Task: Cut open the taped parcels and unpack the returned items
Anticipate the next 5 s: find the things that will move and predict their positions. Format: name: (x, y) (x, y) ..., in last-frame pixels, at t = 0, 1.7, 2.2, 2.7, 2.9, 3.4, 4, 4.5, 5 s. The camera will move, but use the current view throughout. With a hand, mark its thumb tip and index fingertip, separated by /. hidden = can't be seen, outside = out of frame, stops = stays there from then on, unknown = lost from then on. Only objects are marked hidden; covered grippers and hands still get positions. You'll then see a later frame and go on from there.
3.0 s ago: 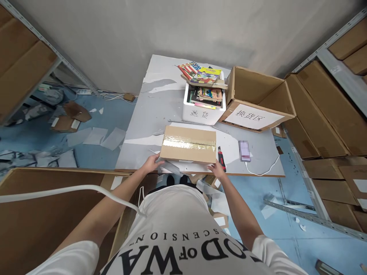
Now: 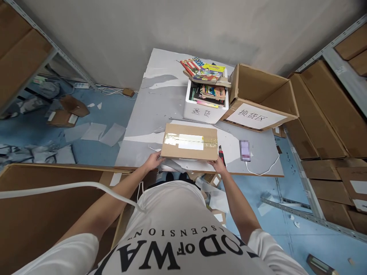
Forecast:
small taped cardboard box: (190, 143) (193, 145) (193, 137) stops
red and black utility knife: (221, 156) (221, 156) (225, 156) (202, 139) (187, 128) (184, 126) (190, 127) (215, 130) (240, 134)
left hand: (167, 160)/(167, 155) (169, 143)/(167, 147) (173, 131)/(170, 136) (183, 150)/(181, 138) stops

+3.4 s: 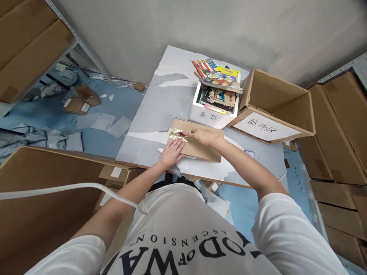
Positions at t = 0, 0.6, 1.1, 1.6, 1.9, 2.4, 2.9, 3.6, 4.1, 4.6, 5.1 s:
small taped cardboard box: (195, 141) (195, 141) (195, 141) (196, 140) (197, 140) (197, 141) (196, 141) (196, 141) (198, 140) (198, 146) (200, 146)
red and black utility knife: (185, 134) (192, 136) (219, 141) (246, 149) (242, 154) (240, 157) (239, 165) (231, 163) (236, 146) (227, 131) (229, 131)
right hand: (193, 138)/(182, 134) (196, 138)/(185, 136) (228, 145)/(213, 143) (250, 157)/(238, 147) (233, 158)/(236, 150) (233, 163)/(232, 153) (235, 172)/(232, 163) (227, 166)/(226, 164) (231, 146)/(231, 147) (223, 130)/(224, 131) (223, 135)/(223, 134)

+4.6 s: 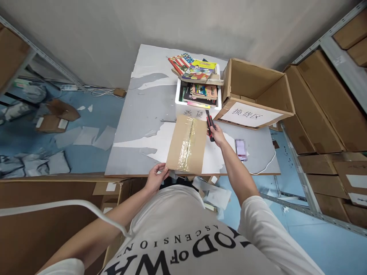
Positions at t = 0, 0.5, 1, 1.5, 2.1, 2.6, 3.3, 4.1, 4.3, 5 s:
red and black utility knife: (210, 126) (215, 125) (214, 169) (222, 158) (224, 133) (230, 154) (232, 157) (238, 166) (236, 156) (230, 162)
left hand: (169, 167)/(166, 165) (174, 171)/(170, 169) (176, 118)/(175, 113) (173, 120)/(172, 120) (162, 151)/(157, 144) (188, 159)/(184, 138) unknown
right hand: (210, 125)/(211, 125) (210, 129)/(210, 128) (215, 175)/(213, 170) (221, 161)/(220, 160) (221, 138)/(220, 136) (223, 158)/(225, 149) (225, 166)/(224, 155) (232, 172)/(232, 162) (232, 163)/(235, 157) (207, 148)/(210, 136)

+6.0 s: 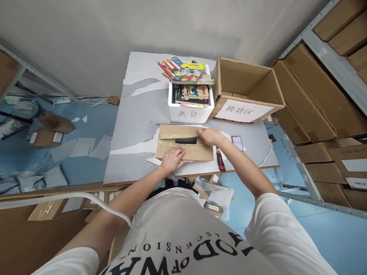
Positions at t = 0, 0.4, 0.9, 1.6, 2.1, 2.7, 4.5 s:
small taped cardboard box: (185, 144) (183, 142) (181, 134) (186, 139) (186, 142) (186, 149) (175, 143)
left hand: (186, 162)/(186, 153) (187, 161)/(185, 155) (187, 163)/(187, 152) (162, 136)/(164, 132) (164, 136)/(165, 131) (184, 153)/(180, 154) (183, 139)/(184, 136)
right hand: (201, 137)/(198, 134) (162, 139)/(158, 136) (172, 118)/(167, 111) (181, 154)/(183, 146) (189, 166)/(185, 166) (194, 154)/(193, 156) (196, 138)/(191, 134)

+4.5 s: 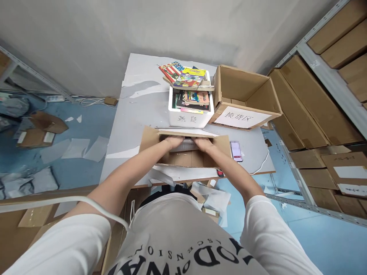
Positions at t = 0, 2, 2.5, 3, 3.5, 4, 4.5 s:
book with dragon cover: hidden hidden (214, 133) (204, 140) (204, 138) (220, 156) (195, 137)
white foam wrapping sheet: (187, 144) (190, 141) (102, 137) (125, 157) stops
left hand: (183, 144)/(184, 141) (160, 145)/(164, 139) (96, 157)/(93, 158) (120, 161)/(104, 162) (171, 167)/(164, 152) (183, 165)/(185, 159) (174, 160)/(188, 156)

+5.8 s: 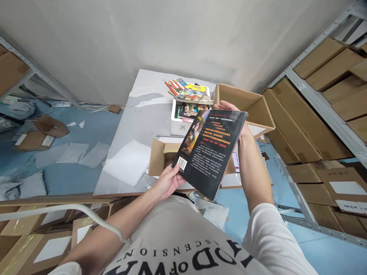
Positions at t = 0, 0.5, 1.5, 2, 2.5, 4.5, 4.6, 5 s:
small taped cardboard box: (190, 160) (190, 160) (190, 160) (190, 160) (190, 160) (180, 161) stops
book with dragon cover: (209, 151) (195, 147) (183, 134) (193, 91) stops
left hand: (181, 165)/(184, 165) (186, 173)/(194, 174) (156, 155)/(166, 153) (135, 164)/(142, 162) (143, 171)/(144, 169) (153, 181)/(153, 173) (156, 182)/(156, 176) (153, 176)/(153, 169)
right hand: (226, 109)/(219, 102) (211, 115)/(214, 121) (204, 111)/(202, 114) (210, 84)/(205, 89) (214, 101)/(216, 97) (202, 184)/(203, 175) (199, 183)/(201, 176) (204, 179)/(205, 174)

